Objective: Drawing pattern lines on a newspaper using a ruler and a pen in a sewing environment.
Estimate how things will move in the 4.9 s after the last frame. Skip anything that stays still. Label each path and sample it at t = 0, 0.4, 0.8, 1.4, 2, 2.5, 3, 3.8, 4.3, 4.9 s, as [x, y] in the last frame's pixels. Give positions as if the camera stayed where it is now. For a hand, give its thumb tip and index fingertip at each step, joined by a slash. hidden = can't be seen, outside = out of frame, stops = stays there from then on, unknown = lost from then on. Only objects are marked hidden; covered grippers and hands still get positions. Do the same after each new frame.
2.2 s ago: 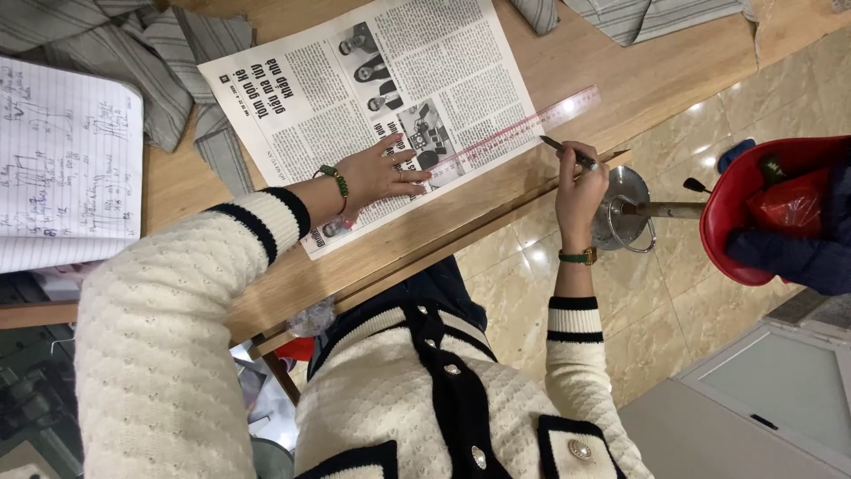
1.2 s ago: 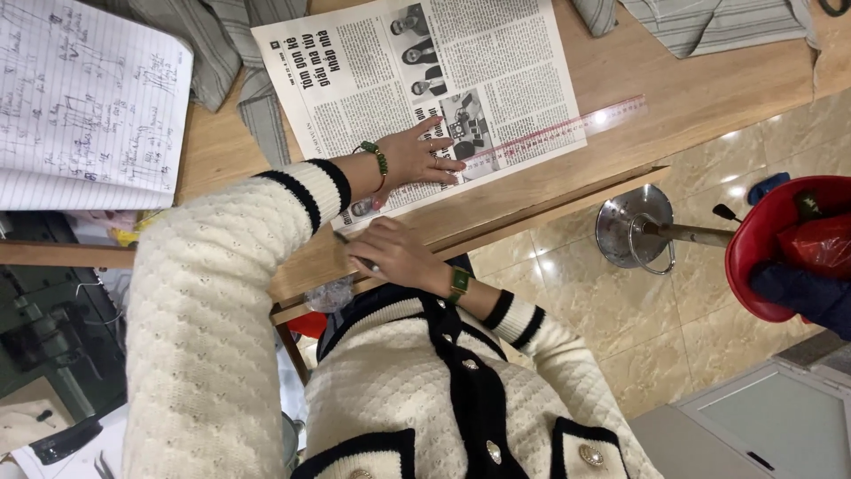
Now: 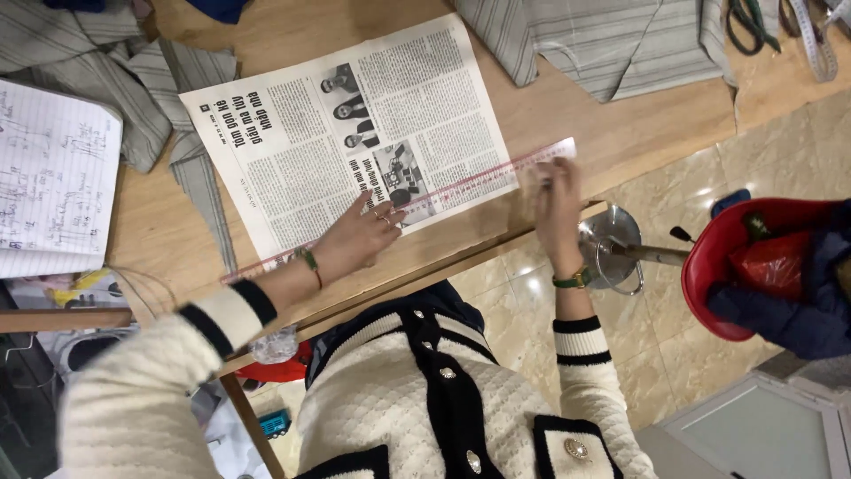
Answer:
clear ruler with red markings: [410, 208] [401, 223] [335, 156] [187, 110] [352, 224] [353, 215] [347, 222] [349, 226] [347, 229] [337, 231]
black pen: [545, 180] [531, 173] [540, 177] [508, 151] [526, 158] stops
newspaper sheet: [352, 144] [352, 144] [352, 144] [356, 153] [346, 127] stops
left hand: [370, 263]/[395, 234] [395, 238]/[380, 227] [372, 173]/[273, 177] [198, 207]/[206, 220] [381, 198]/[358, 209] [365, 202]/[344, 195] [405, 189]/[401, 169] stops
right hand: [543, 185]/[541, 167] [484, 201]/[482, 174] [496, 196]/[502, 191] [459, 183]/[454, 145] [487, 157]/[491, 134] stops

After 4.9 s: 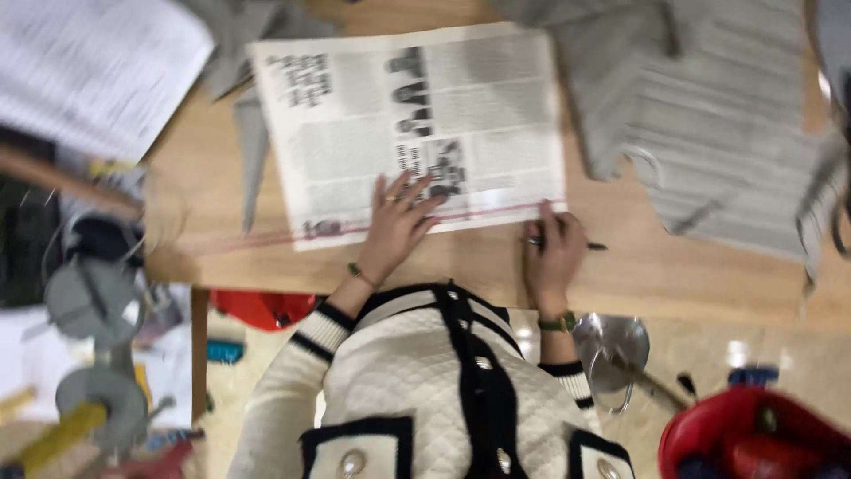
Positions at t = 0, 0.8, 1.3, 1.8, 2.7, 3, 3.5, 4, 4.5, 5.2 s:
black pen: [566, 243] [572, 252] [609, 219] [611, 221] [576, 216] [576, 214] [573, 217] [482, 223] [468, 225] [478, 223]
left hand: [441, 220]/[445, 200] [441, 221]/[440, 186] [506, 243]/[520, 206] [507, 243]/[519, 205] [507, 243]/[521, 204] [507, 242]/[521, 203] [503, 240]/[509, 204] [424, 261]/[415, 222] [420, 258]/[417, 217] [415, 259]/[416, 220]
right hand: [531, 224]/[541, 204] [573, 227]/[583, 205] [621, 214]/[602, 197] [593, 195]/[588, 200] [556, 195]/[558, 206] [557, 194]/[558, 206] [548, 196]/[554, 201] [456, 210]/[464, 217] [446, 210]/[453, 216] [454, 207]/[460, 214]

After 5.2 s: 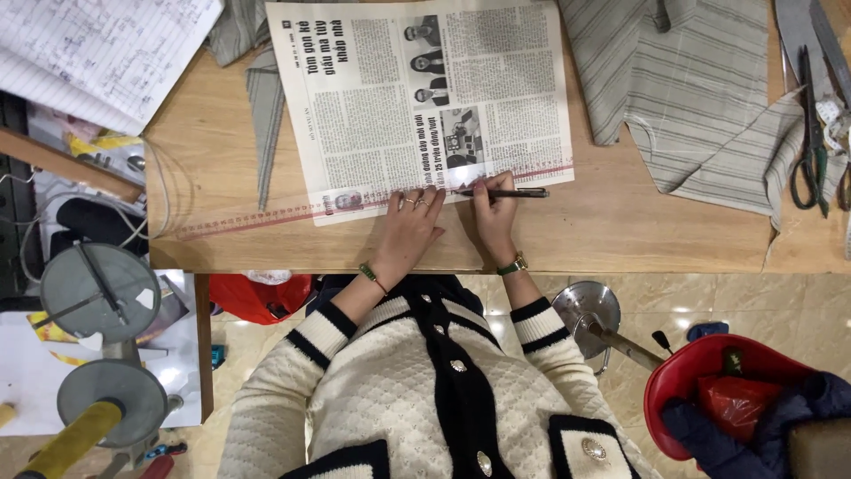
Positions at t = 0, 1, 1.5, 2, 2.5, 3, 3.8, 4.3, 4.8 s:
clear ruler with red markings: [372, 197] [360, 198] [366, 195] [381, 194] [402, 211] [411, 134] [410, 104] [412, 107] [417, 108]
black pen: [504, 193] [386, 209] [384, 208] [446, 206] [471, 234] [490, 167] [528, 146] [530, 155] [550, 158]
left hand: [440, 233]/[442, 193] [361, 257]/[343, 233] [362, 262]/[343, 234] [390, 214]/[377, 190] [449, 185]/[442, 161] [422, 143]/[419, 113] [419, 112]/[419, 83] [404, 120]/[410, 95] [410, 122]/[419, 99]
right hand: [480, 179]/[486, 186] [356, 204]/[368, 209] [356, 202]/[368, 209] [413, 195]/[421, 173] [445, 218]/[454, 207] [472, 135]/[488, 123] [511, 128]/[528, 124] [510, 142]/[531, 135] [538, 139]/[551, 135]

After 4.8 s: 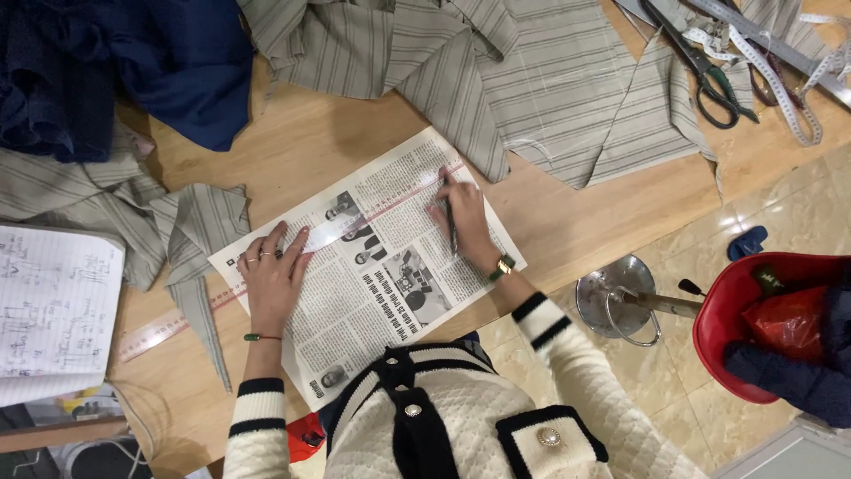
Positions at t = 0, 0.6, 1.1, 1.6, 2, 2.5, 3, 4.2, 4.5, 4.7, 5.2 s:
clear ruler with red markings: [308, 242] [314, 244] [305, 252] [304, 267] [300, 258] [299, 249] [299, 252] [307, 249] stops
black pen: [449, 218] [469, 226] [442, 238] [440, 228] [437, 223] stops
left hand: [310, 255]/[308, 233] [312, 255]/[309, 233] [302, 263]/[301, 239] [302, 283]/[296, 260] [297, 273]/[292, 249] [297, 267]/[289, 242] [297, 266]/[288, 244] [294, 266]/[289, 244] [294, 266]/[289, 243] [300, 260]/[284, 234] [390, 236]/[378, 206]
right hand: [431, 207]/[439, 200] [450, 206]/[459, 203] [421, 228]/[424, 219] [422, 220]/[424, 210] [418, 217]/[419, 208] stops

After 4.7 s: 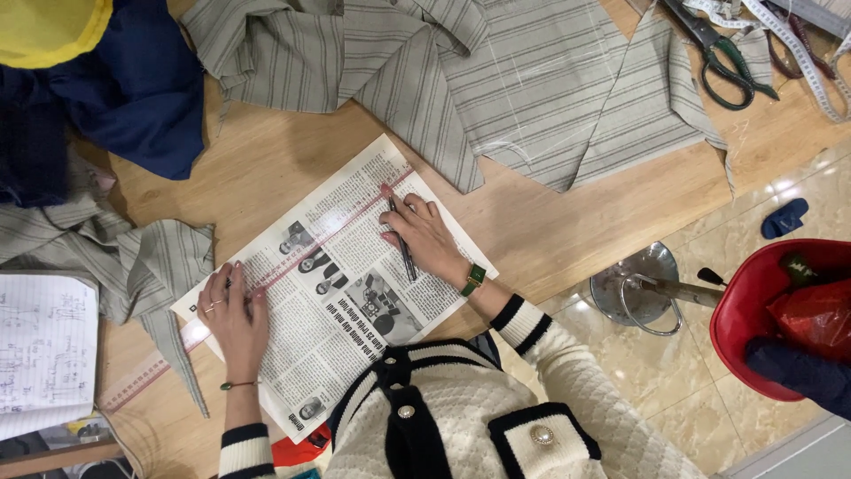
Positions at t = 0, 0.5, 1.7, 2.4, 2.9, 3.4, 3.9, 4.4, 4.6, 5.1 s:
clear ruler with red markings: [266, 277] [266, 277] [267, 280] [250, 291] [248, 290] [246, 289] [243, 291] [239, 297] stops
black pen: [402, 238] [401, 238] [404, 239] [423, 168] [418, 166] [422, 161] [359, 196] [341, 220] [336, 227] [336, 232]
left hand: [262, 289]/[243, 264] [353, 259]/[337, 230] [351, 257]/[337, 230] [351, 256]/[335, 230] [351, 254]/[335, 228] [350, 254]/[334, 229] [346, 254]/[332, 230] [315, 279]/[291, 263] stops
right hand: [384, 235]/[381, 223] [384, 235]/[382, 223] [386, 232]/[378, 221] [394, 175]/[404, 176] [392, 176]/[400, 178] [391, 171]/[402, 173] [324, 208]/[336, 207] [308, 233]/[322, 232] [307, 235]/[319, 237] [308, 239]/[321, 242]

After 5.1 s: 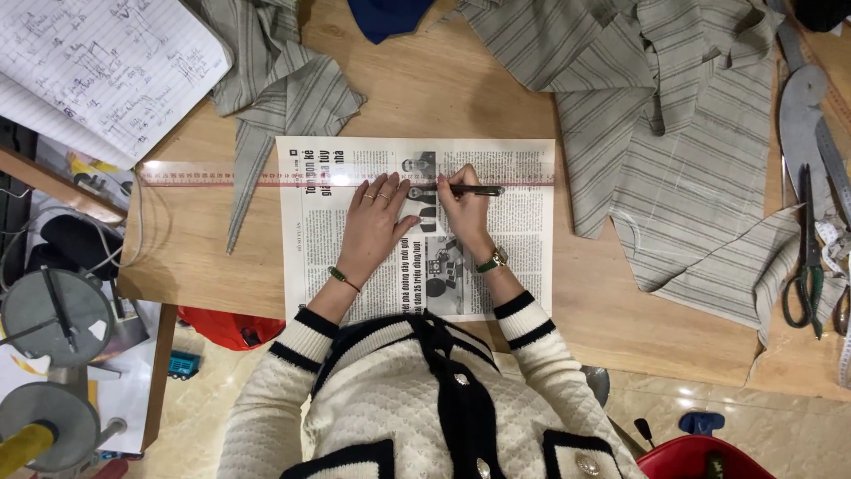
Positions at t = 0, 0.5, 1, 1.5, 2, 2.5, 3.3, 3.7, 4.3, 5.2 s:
clear ruler with red markings: [343, 176] [342, 177] [337, 179] [326, 181] [324, 177] [323, 176] [354, 177] [345, 150] [528, 239] [512, 236]
black pen: [465, 189] [465, 185] [474, 180] [436, 183] [345, 186] [345, 185] [379, 275] [467, 390] [521, 384] [545, 399]
newspaper sheet: [419, 232] [419, 232] [419, 232] [419, 232] [419, 232] [419, 232] [419, 232] [422, 234] [419, 226] [406, 205]
left hand: [419, 217]/[409, 182] [418, 216]/[409, 182] [345, 210]/[321, 183] [305, 224]/[276, 186] [305, 225]/[284, 187] [306, 224]/[286, 185] [311, 190]/[291, 165] [295, 161]/[280, 146] [501, 267]/[505, 240] [510, 213]/[502, 169]
right hand: [439, 177]/[446, 187] [439, 175]/[447, 185] [441, 172]/[448, 180] [403, 167]/[406, 178] [313, 174]/[323, 185] [316, 175]/[323, 186] [356, 258]/[365, 264] [468, 347]/[462, 326] [525, 350]/[529, 365] [535, 364]/[541, 377]

